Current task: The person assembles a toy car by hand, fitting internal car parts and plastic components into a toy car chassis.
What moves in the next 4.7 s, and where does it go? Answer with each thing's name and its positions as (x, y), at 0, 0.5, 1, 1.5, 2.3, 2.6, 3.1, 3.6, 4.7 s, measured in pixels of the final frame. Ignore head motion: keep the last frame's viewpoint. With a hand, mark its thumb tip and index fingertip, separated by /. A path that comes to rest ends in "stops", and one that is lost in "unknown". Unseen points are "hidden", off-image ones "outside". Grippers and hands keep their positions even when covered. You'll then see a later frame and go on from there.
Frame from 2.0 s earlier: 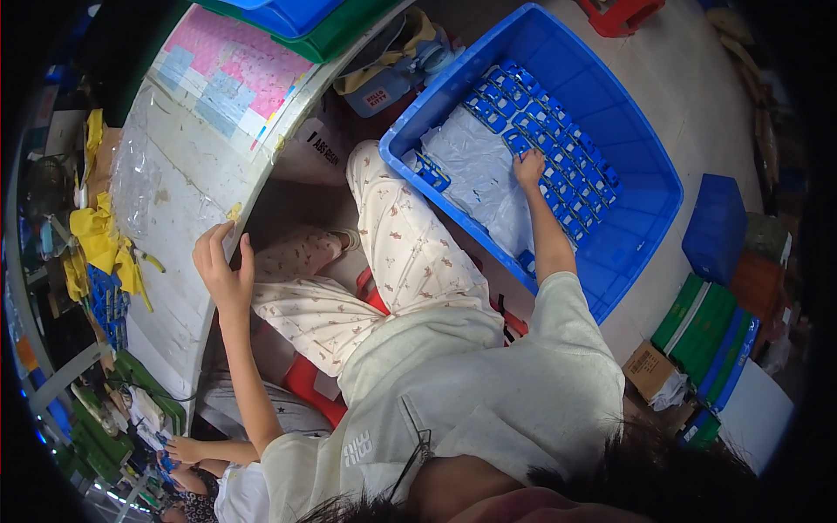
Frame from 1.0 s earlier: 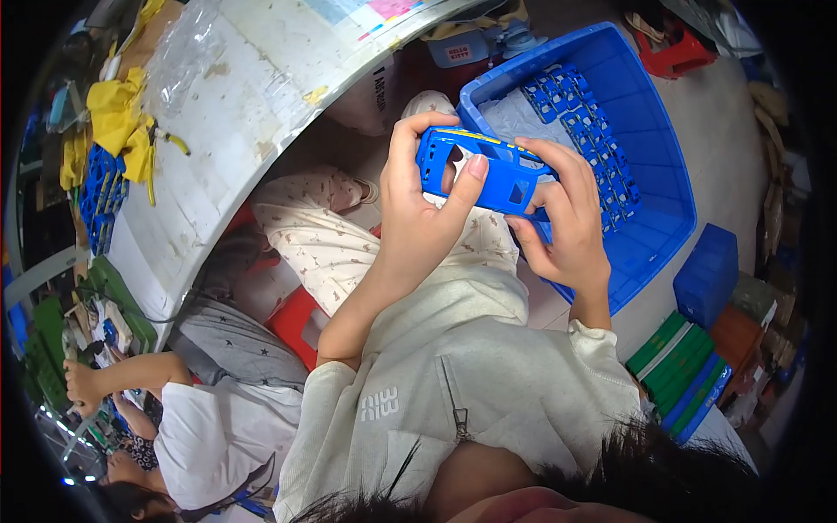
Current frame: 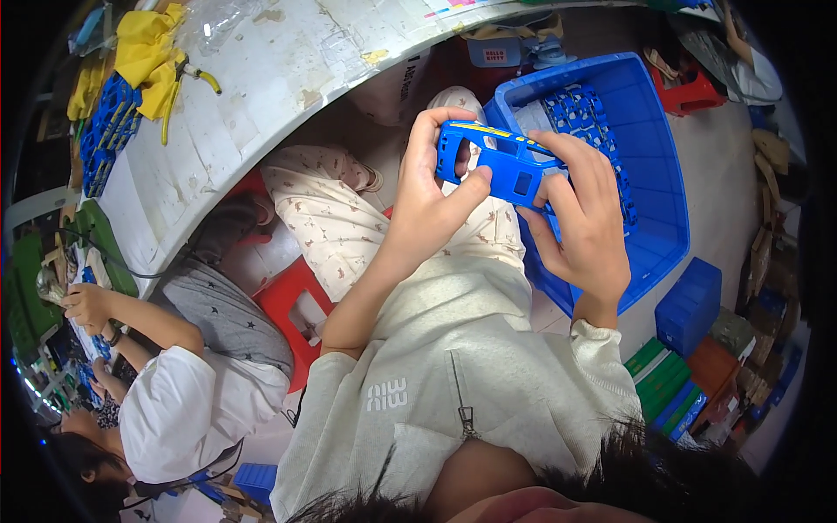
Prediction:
blue toy car body shell: (498, 165) (482, 157) (478, 154) (480, 154) (479, 158) (477, 158) (476, 161) (481, 166) (430, 178)
left hand: (483, 171)/(470, 118) (464, 168)/(454, 112) (460, 161)/(452, 111) (465, 160)/(452, 115) (463, 157)/(452, 117) (464, 159)/(453, 118) (453, 161)/(448, 119) (384, 154)/(371, 139) (368, 147)/(405, 129)
right hand: (527, 209)/(542, 181) (515, 202)/(531, 180) (511, 199)/(524, 179) (510, 199)/(521, 173) (511, 204)/(522, 179) (516, 204)/(532, 197) (515, 204)/(529, 199) (516, 208)/(543, 208) (451, 184)/(468, 143)

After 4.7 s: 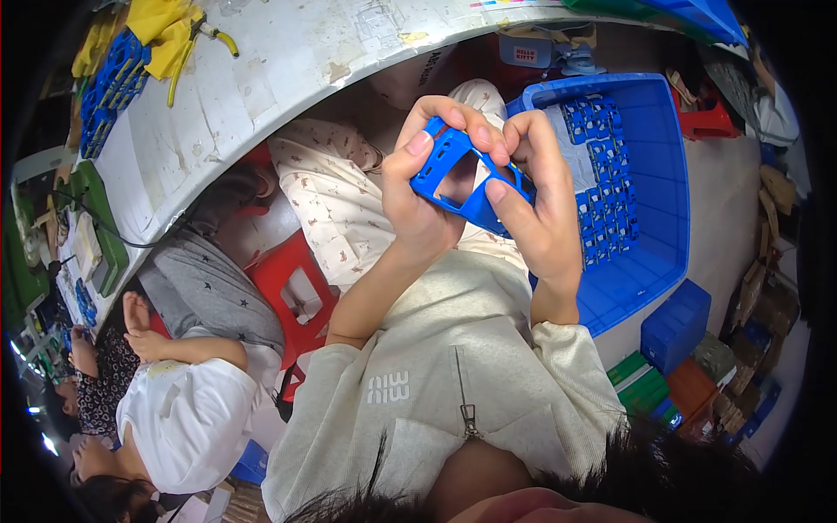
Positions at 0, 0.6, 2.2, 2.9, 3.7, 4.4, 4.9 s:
blue toy car body shell: (471, 180) (470, 180) (456, 198) (395, 156) (393, 63) (328, 20) (101, 53)
left hand: (411, 138)/(452, 123) (418, 143)/(460, 129) (372, 154)/(417, 135) (320, 120)/(353, 108) (317, 123)/(268, 84) (339, 42)/(293, 21) (102, 60)/(84, 65)
right hand: (491, 189)/(512, 148) (494, 191)/(514, 151) (549, 244)/(555, 221) (558, 198)/(554, 186) (402, 96)/(424, 55) (417, 17)/outside (385, 23)/outside

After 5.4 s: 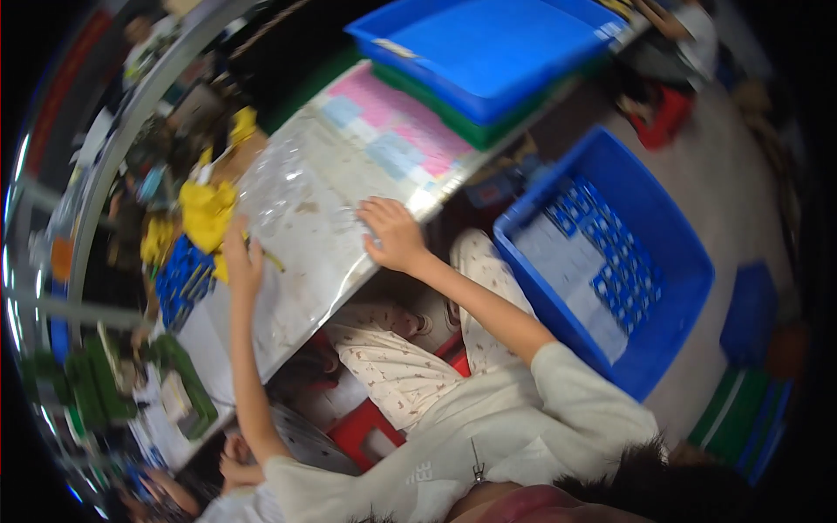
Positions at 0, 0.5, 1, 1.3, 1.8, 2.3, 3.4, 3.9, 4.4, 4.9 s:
blue toy car body shell: hidden (560, 218) (560, 218) (558, 216) (568, 213) (536, 269) (440, 308) (425, 318) (441, 312) (435, 318)
clear plastic car window insert: (343, 216) (343, 216) (343, 216) hidden hidden hidden hidden (368, 251) (480, 317) (476, 304)
left hand: (255, 240)/(245, 217) (350, 250)/(346, 231) (355, 251)/(350, 222) (350, 255)/(340, 227) (384, 254)/(375, 218) (390, 258)/(380, 238) (384, 252)/(352, 239) (386, 266)/(373, 256) (476, 353)/(476, 353) (481, 348)/(478, 340)
right hand: (369, 236)/(362, 210) (561, 261)/(564, 252) (552, 243)/(561, 233) (549, 237)/(559, 230) (563, 226)/(566, 234) (565, 291)/(539, 255) (507, 271)/(462, 260) (492, 300)/(463, 268) (505, 285)/(470, 266) (503, 298)/(474, 272)

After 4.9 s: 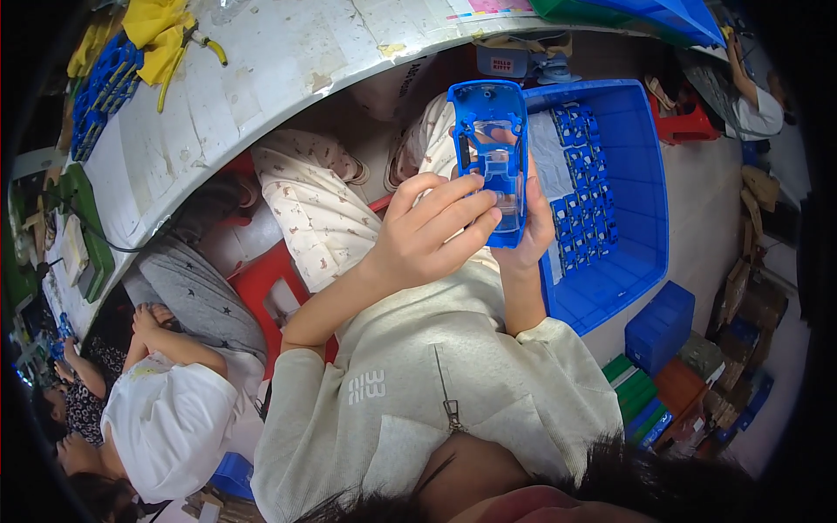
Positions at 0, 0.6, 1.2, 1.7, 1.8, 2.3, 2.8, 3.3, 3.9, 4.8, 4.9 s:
blue toy car body shell: (490, 162) (468, 167) (463, 163) (454, 156) (448, 150) (454, 139) (429, 138) (478, 120) (493, 139) (500, 140) (501, 143)
clear plastic car window insert: (493, 170) (475, 168) (465, 162) (457, 153) (453, 149) (454, 139) (428, 135) (477, 120) (486, 143) (494, 144) (494, 146)
left hand: (481, 228)/(486, 218) (461, 148)/(452, 135) (457, 143)/(448, 130) (449, 136)/(443, 122) (444, 130)/(438, 119) (450, 141)/(440, 120) (429, 154)/(425, 128) (478, 147)/(471, 114) (482, 176)/(473, 124) (490, 171)/(496, 139) (486, 173)/(496, 138)
right hand: (537, 180)/(501, 131) (511, 175)/(487, 131) (474, 149)/(473, 148) (467, 151)/(466, 140) (462, 164)/(458, 137) (458, 152)/(455, 135) (435, 150)/(432, 138) (484, 141)/(483, 121) (489, 162)/(492, 135) (502, 167)/(502, 143) (500, 170)/(500, 145)

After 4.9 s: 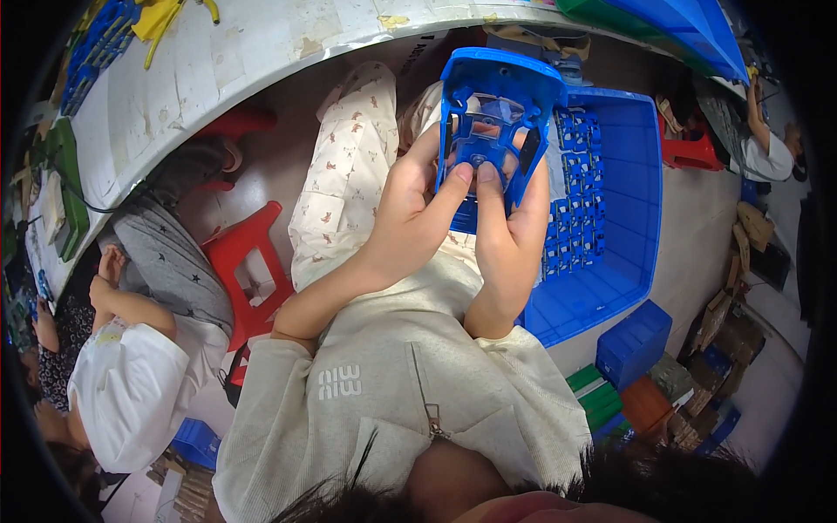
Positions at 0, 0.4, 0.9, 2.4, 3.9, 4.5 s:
clear plastic car window insert: (487, 137) (483, 141) (476, 143) (490, 123) stops
left hand: (473, 166)/(489, 129) (475, 168)/(488, 134) (471, 174)/(479, 135) (500, 222)/(487, 137) (497, 221)/(509, 145) (491, 227)/(505, 151)

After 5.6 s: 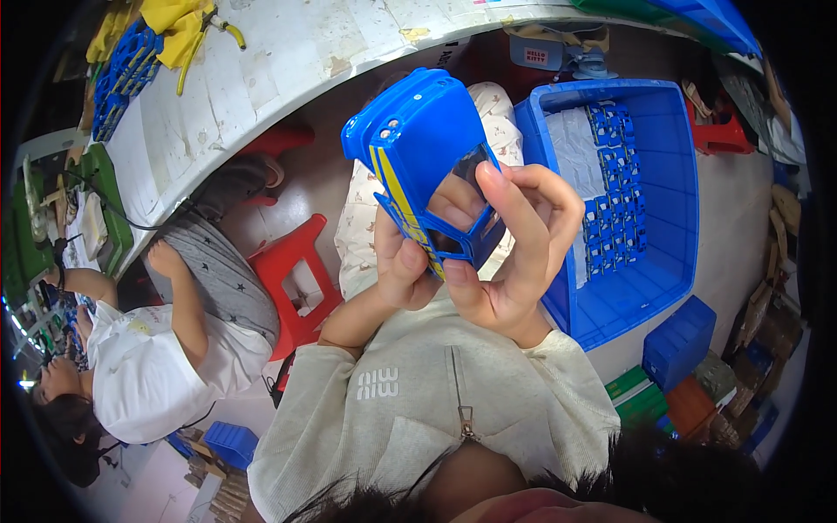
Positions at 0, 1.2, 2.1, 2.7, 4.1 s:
blue toy car body shell: (429, 170) (400, 224) (248, 117) (254, 120) hidden
clear plastic car window insert: (459, 204) (445, 238) hidden hidden hidden
left hand: (403, 261)/(453, 225) (346, 266)/(425, 276) (238, 118)/(253, 110) (427, 415)/(406, 394) (62, 331)/(52, 299)
right hand: (430, 269)/(483, 169) (396, 298)/(523, 208) (608, 465)/(629, 445) (667, 418)/(634, 432) (679, 420)/(636, 431)

